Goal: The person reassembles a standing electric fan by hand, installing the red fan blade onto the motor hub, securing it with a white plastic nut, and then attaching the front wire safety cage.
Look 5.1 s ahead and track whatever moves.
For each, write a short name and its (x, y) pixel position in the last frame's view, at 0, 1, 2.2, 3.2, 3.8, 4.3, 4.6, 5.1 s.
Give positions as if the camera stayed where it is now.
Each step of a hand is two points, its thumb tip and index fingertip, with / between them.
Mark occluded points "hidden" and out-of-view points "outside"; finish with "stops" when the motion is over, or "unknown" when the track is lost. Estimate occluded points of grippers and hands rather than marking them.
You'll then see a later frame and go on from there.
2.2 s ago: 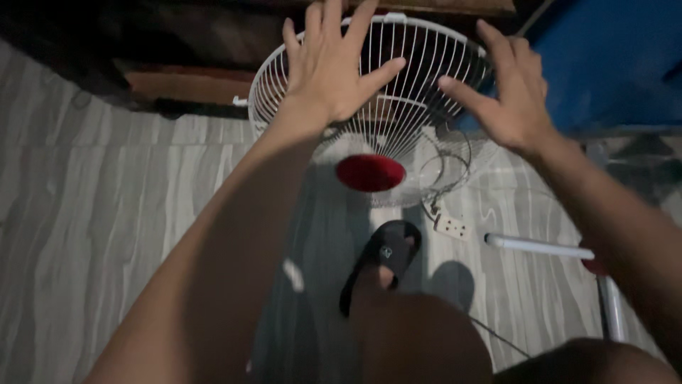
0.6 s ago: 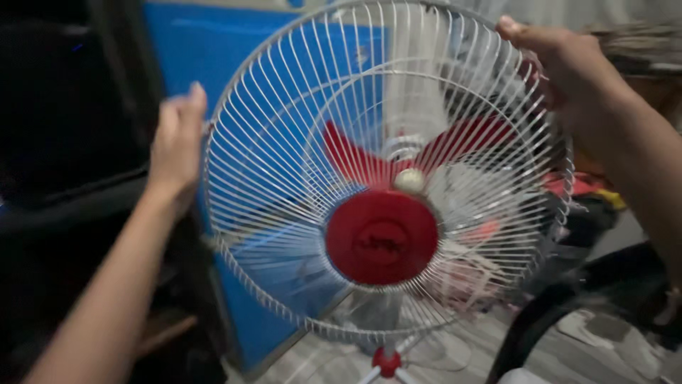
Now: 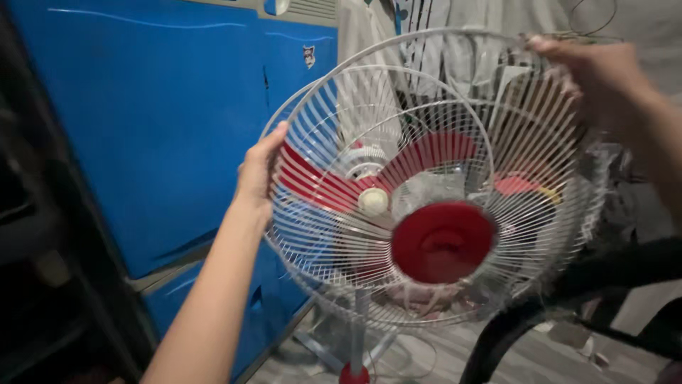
white wire front fan cage with red center cap: (439, 203) (380, 194) (375, 199) (380, 188) (390, 191) (391, 187) stops
left hand: (281, 125)/(291, 134) (242, 132)/(241, 149) (247, 142)/(250, 152) (248, 160)/(243, 174) (253, 166)/(254, 162) (253, 171)/(254, 169) (246, 165)/(247, 171) (248, 158)/(248, 160)
right hand: (542, 48)/(533, 54) (403, 52)/(397, 49) (395, 69)/(394, 65) (404, 65)/(402, 61) (521, 148)/(510, 150) (527, 177)/(519, 178) (514, 172)/(506, 176) (520, 171)/(513, 176)

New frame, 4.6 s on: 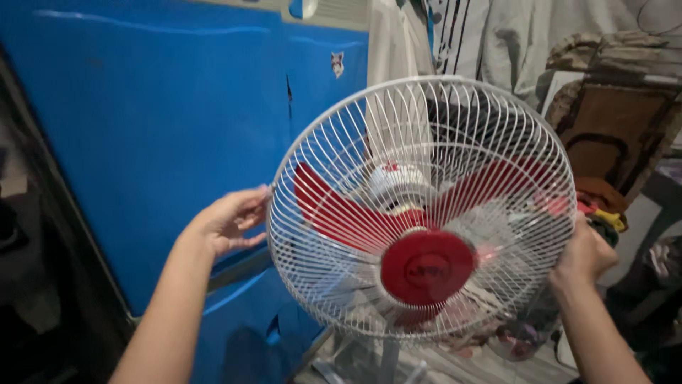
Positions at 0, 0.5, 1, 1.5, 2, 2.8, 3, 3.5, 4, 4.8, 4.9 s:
left hand: (265, 190)/(266, 196) (268, 182)/(267, 183) (265, 181)/(253, 178) (265, 191)/(254, 176) (269, 198)/(255, 177) (271, 198)/(257, 175) (271, 198)/(256, 174) (275, 199)/(274, 189) (275, 192)/(275, 193) (269, 184)/(274, 175) (268, 170)/(277, 156)
right hand: (577, 210)/(566, 214) (584, 209)/(574, 214) (587, 218)/(575, 228) (577, 210)/(583, 207) (594, 236)/(578, 231) (587, 208)/(591, 204) (594, 204)/(591, 197) (598, 209)/(601, 198) (600, 208)/(586, 194) (596, 204)/(577, 194) (594, 187)/(572, 177)

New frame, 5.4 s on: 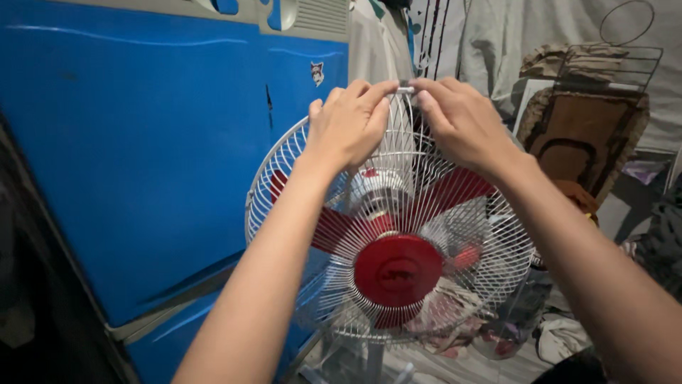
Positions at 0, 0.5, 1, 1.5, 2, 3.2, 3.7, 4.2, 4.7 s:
white wire front fan cage with red center cap: (394, 229) (400, 212) (410, 204) (392, 204) (382, 207) (406, 205) (389, 209) stops
left hand: (382, 105)/(390, 84) (268, 315)/(276, 315) (310, 314)/(304, 298) (295, 324)/(297, 320) (301, 310)/(298, 305) (303, 320)/(310, 316) (316, 316)/(322, 316) (328, 311)/(326, 336) outside
right hand: (427, 101)/(420, 83) (502, 302)/(481, 299) (479, 304)/(476, 303) (482, 312)/(474, 310) (476, 319)/(475, 310) (483, 312)/(476, 303) (471, 309)/(451, 308) (482, 296)/(460, 323) (502, 362)/outside

